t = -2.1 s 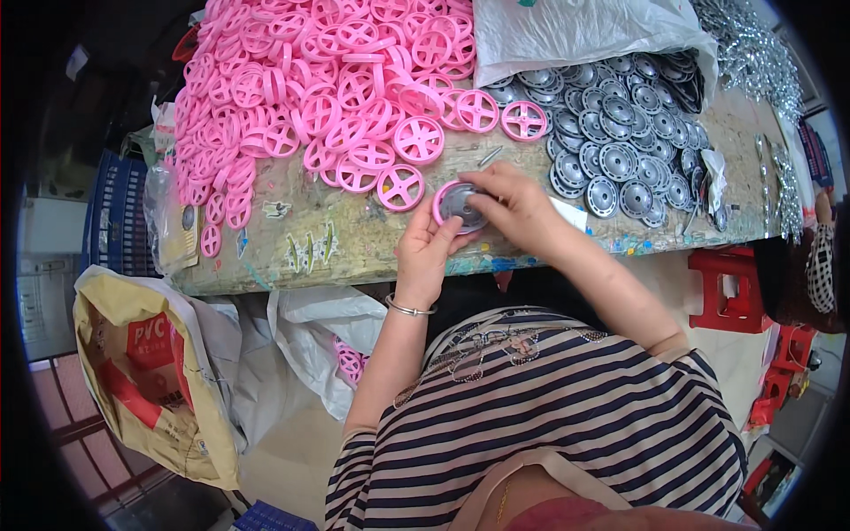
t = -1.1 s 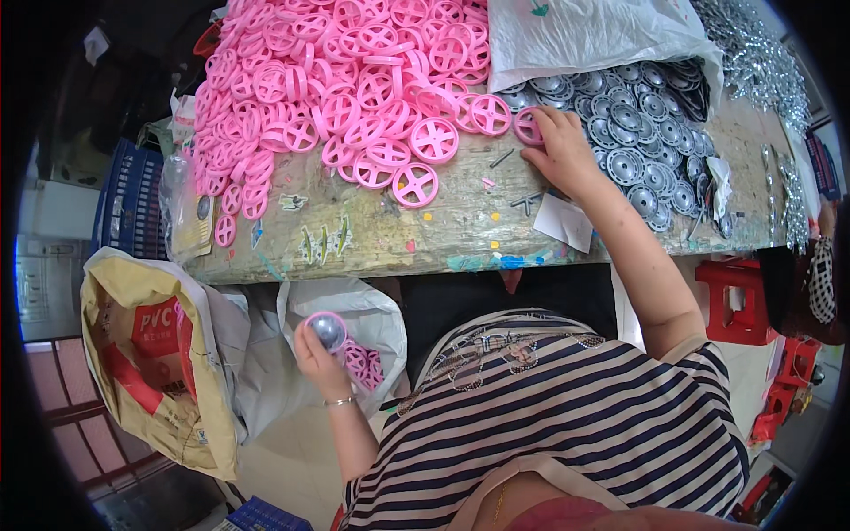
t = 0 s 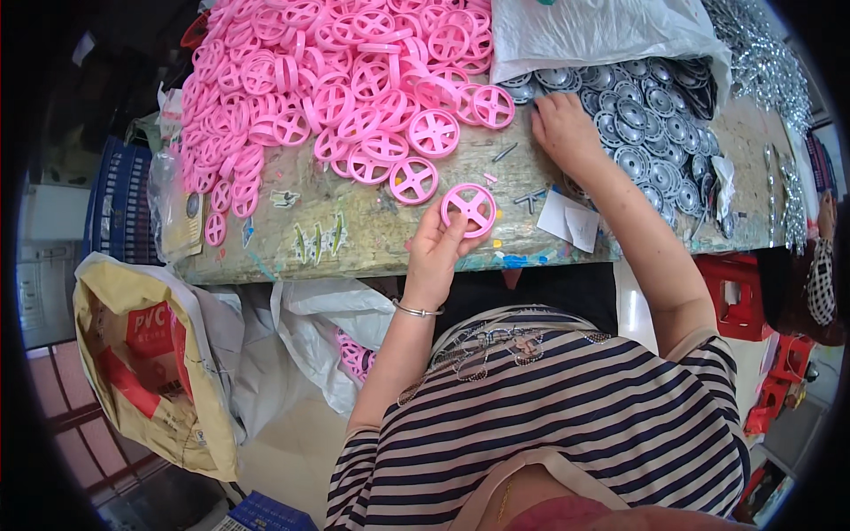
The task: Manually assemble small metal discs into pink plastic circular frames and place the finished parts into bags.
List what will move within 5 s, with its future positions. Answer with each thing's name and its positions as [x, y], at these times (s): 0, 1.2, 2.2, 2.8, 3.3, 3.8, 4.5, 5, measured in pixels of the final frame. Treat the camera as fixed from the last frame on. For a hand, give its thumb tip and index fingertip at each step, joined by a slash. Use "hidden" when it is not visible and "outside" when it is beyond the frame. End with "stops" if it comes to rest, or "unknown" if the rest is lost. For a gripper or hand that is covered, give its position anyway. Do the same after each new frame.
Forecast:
pink plastic wheel frame: [469, 210] [458, 225] hidden hidden hidden hidden hidden hidden
pink plastic wheel frame: hidden hidden [450, 189] [465, 210] [460, 205] [464, 209] [469, 213] [427, 252]
small metal disc: [543, 117] [456, 226] hidden hidden hidden hidden hidden hidden
small metal disc: hidden hidden hidden [518, 76] [521, 79] [464, 210] [468, 215] [428, 254]
left hand: [459, 216]/[460, 193] [460, 233]/[453, 205] [427, 224]/[427, 194] [447, 211]/[448, 186] [444, 207]/[450, 184] [447, 209]/[458, 188] [464, 223]/[461, 188] [406, 254]/[409, 232]
right hand: [534, 117]/[538, 100] [468, 220]/[469, 211] [468, 199]/[460, 171] [511, 79]/[523, 61] [522, 82]/[529, 74] [493, 223]/[465, 196] [479, 212]/[470, 204] [474, 198]/[466, 189]

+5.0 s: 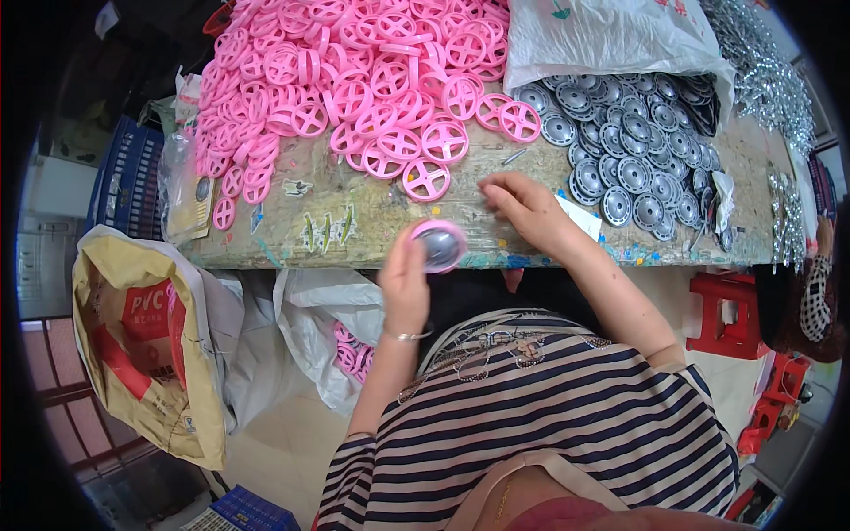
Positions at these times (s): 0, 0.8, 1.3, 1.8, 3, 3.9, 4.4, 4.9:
pink plastic wheel frame: [445, 141] [440, 215] [476, 201] [475, 199] [399, 244] hidden hidden hidden
pink plastic wheel frame: [426, 178] [426, 178] [426, 178] [426, 178] [426, 178] [458, 207] [467, 192] [480, 197]
small metal disc: hidden hidden [573, 95] [562, 95] [399, 245] hidden hidden hidden
small metal disc: hidden hidden hidden hidden hidden [544, 89] [550, 82] [477, 199]
left hand: [416, 246]/[420, 225] [436, 241]/[431, 214] [455, 199]/[471, 188] [456, 198]/[471, 190] [381, 247]/[389, 229] [444, 200]/[450, 181] [457, 200]/[461, 180] [473, 213]/[468, 180]
right hand: [486, 196]/[479, 187] [459, 224]/[444, 191] [568, 104]/[582, 80] [559, 100]/[567, 83] [475, 202]/[473, 182] [510, 183]/[505, 172] [551, 87]/[552, 80] [489, 197]/[495, 163]

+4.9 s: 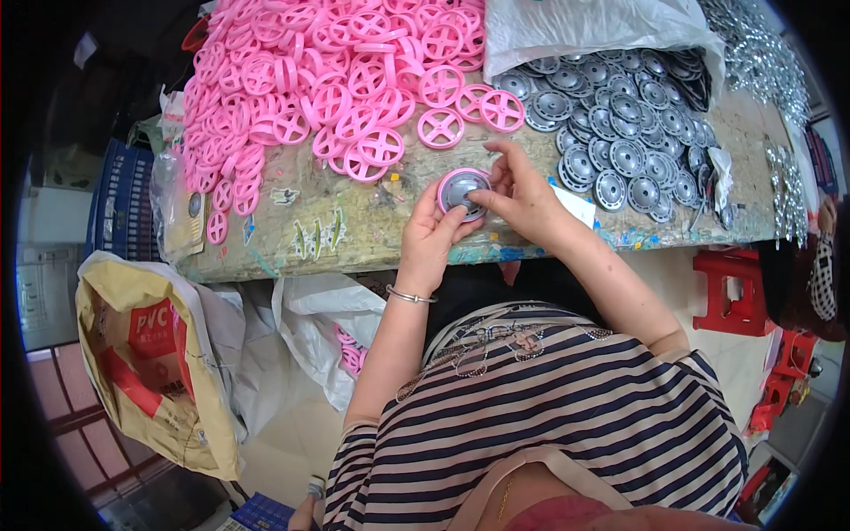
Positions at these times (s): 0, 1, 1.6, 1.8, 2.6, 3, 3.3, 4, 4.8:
pink plastic wheel frame: [465, 194] [454, 197] [323, 332] hidden hidden hidden hidden hidden hidden
pink plastic wheel frame: [502, 110] [502, 110] [499, 106] [512, 83] [459, 192] [457, 190] [461, 196] [311, 300] hidden
pink plastic wheel frame: [441, 85] [441, 85] [441, 85] [441, 85] [441, 85] [441, 85] [441, 85] [441, 85] [443, 201]
small metal disc: [464, 195] [453, 199] [321, 333] hidden hidden hidden hidden hidden hidden
small metal disc: hidden hidden hidden hidden [541, 85] [457, 190] [459, 197] [311, 301] hidden
left hand: [462, 209]/[454, 175] [435, 199]/[441, 178] [305, 329]/[304, 317] [319, 316]/[309, 304] [448, 198]/[452, 182] [455, 203]/[449, 173] [454, 206]/[450, 177] [297, 302]/[300, 286] [430, 198]/[439, 182]
right hand: [477, 192]/[481, 156] [458, 206]/[457, 192] [497, 119]/[505, 83] [511, 89]/[516, 83] [537, 97]/[542, 78] [476, 193]/[465, 155] [466, 195]/[459, 177] [452, 99]/[460, 64] [485, 200]/[482, 172]

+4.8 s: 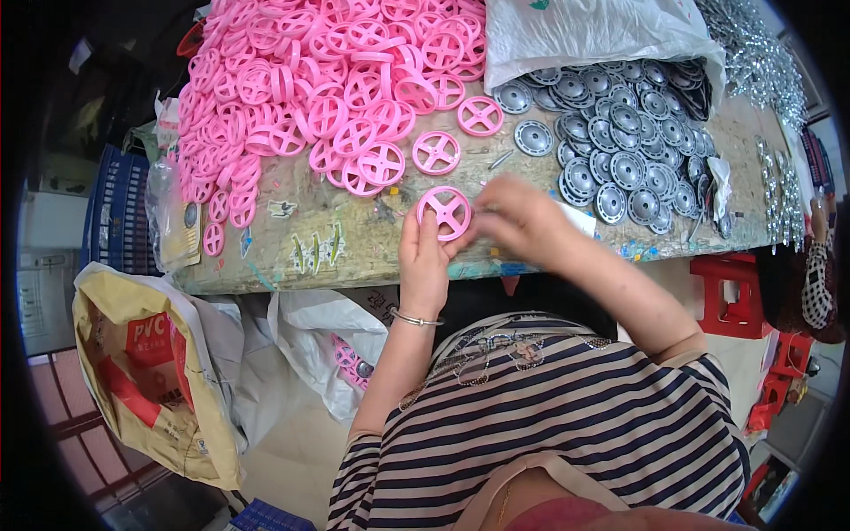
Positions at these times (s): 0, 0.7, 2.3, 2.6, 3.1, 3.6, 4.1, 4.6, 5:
pink plastic wheel frame: [444, 214] [450, 215] [407, 259] [325, 359] hidden hidden hidden hidden hidden
pink plastic wheel frame: [436, 153] [436, 153] [436, 153] [432, 154] [445, 231] [457, 197] [456, 200] [432, 231] [322, 348]
small metal disc: [533, 137] [452, 213] [410, 263] [327, 359] hidden hidden hidden hidden hidden
small metal disc: [513, 97] [513, 97] [513, 97] [513, 97] [513, 97] [522, 96] [459, 202] [434, 231] [321, 348]
left hand: [431, 212]/[439, 195] [442, 220]/[444, 193] [402, 261]/[397, 237] [323, 349]/[310, 341] [439, 230]/[422, 198] [443, 204]/[452, 190] [451, 213]/[450, 186] [410, 235]/[410, 214] [307, 348]/[301, 338]
right hand: [486, 214]/[483, 186] [467, 217]/[454, 177] [449, 226]/[443, 220] [443, 169]/[446, 157] [461, 200]/[461, 203] [518, 97]/[528, 81] [464, 199]/[455, 171] [465, 192]/[465, 178] [474, 132]/[474, 105]

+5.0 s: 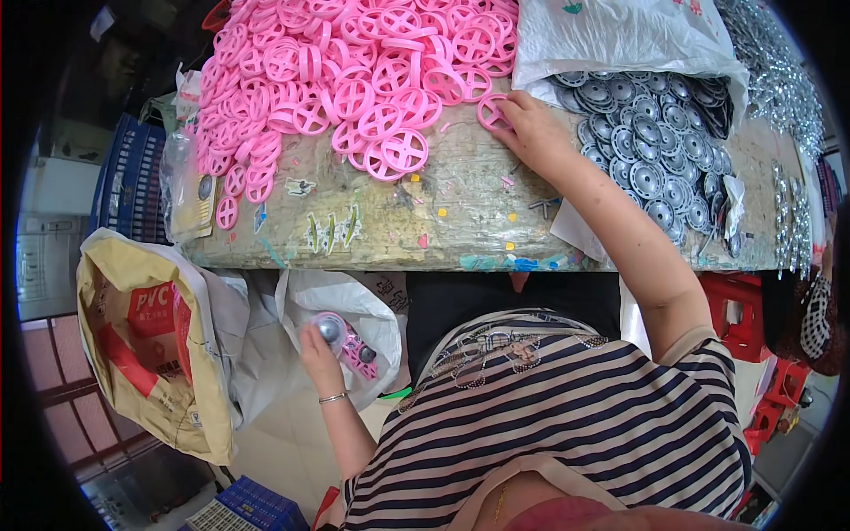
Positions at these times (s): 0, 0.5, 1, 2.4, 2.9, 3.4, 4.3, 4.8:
pink plastic wheel frame: [497, 112] [472, 200] [477, 198] [487, 205] [344, 281] hidden hidden hidden
pink plastic wheel frame: hidden hidden hidden hidden hidden [477, 90] [474, 198] [477, 195]
small metal disc: hidden hidden [566, 73] [488, 208] [345, 282] hidden hidden hidden
small metal disc: hidden hidden hidden hidden hidden hidden [568, 97] [478, 196]
left hand: [312, 328]/[308, 318] [449, 223]/[410, 182] [462, 201]/[466, 182] [473, 209]/[479, 190] [325, 284]/[324, 269] [361, 278]/[355, 260] [465, 204]/[467, 183] [471, 208]/[469, 177]
right hand: [497, 129]/[500, 102] [496, 178]/[488, 183] [563, 82]/[575, 56] [491, 204]/[487, 194] [475, 157]/[473, 144] [485, 90]/[489, 98] [563, 98]/[577, 89] [485, 196]/[479, 166]

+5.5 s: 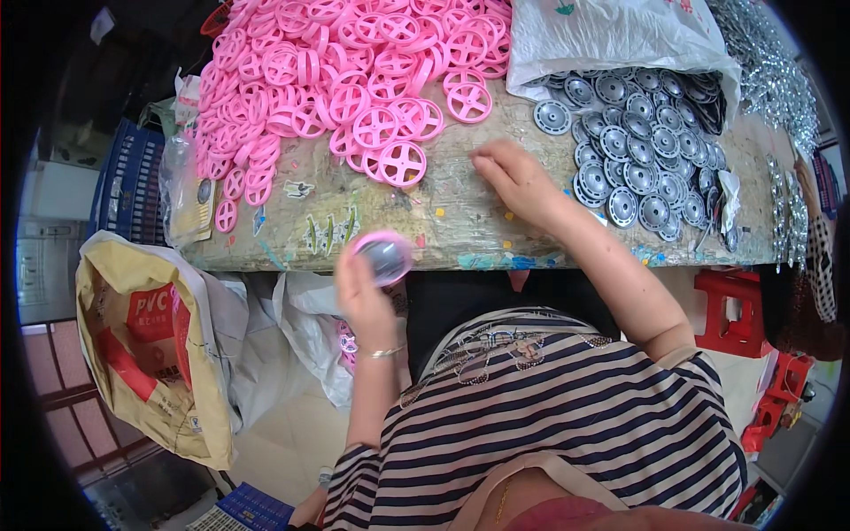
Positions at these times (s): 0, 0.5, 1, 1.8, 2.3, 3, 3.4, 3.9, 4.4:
pink plastic wheel frame: [469, 101] [459, 144] [471, 198] [468, 199] [372, 253] hidden hidden hidden hidden
small metal disc: [552, 117] [552, 117] [545, 115] [466, 200] [370, 255] hidden hidden hidden hidden
white woven sack: [321, 332] [321, 332] [321, 332] [321, 332] [321, 332] [358, 328] [354, 329] [365, 322] [343, 322]
left hand: [357, 258]/[360, 238] [362, 280]/[330, 258] [460, 199]/[463, 186] [460, 206]/[462, 180] [354, 262]/[353, 243] [403, 283]/[404, 274] [413, 275]/[408, 256] [343, 384]/[331, 400] [326, 353]/[333, 346]
right hand: [472, 171]/[470, 159] [469, 144]/[474, 150] [539, 122]/[547, 99] [474, 193]/[473, 181] [476, 208]/[474, 204] [473, 227]/[469, 219] [431, 326]/[417, 302] [425, 335]/[409, 309] [406, 338]/[390, 319]

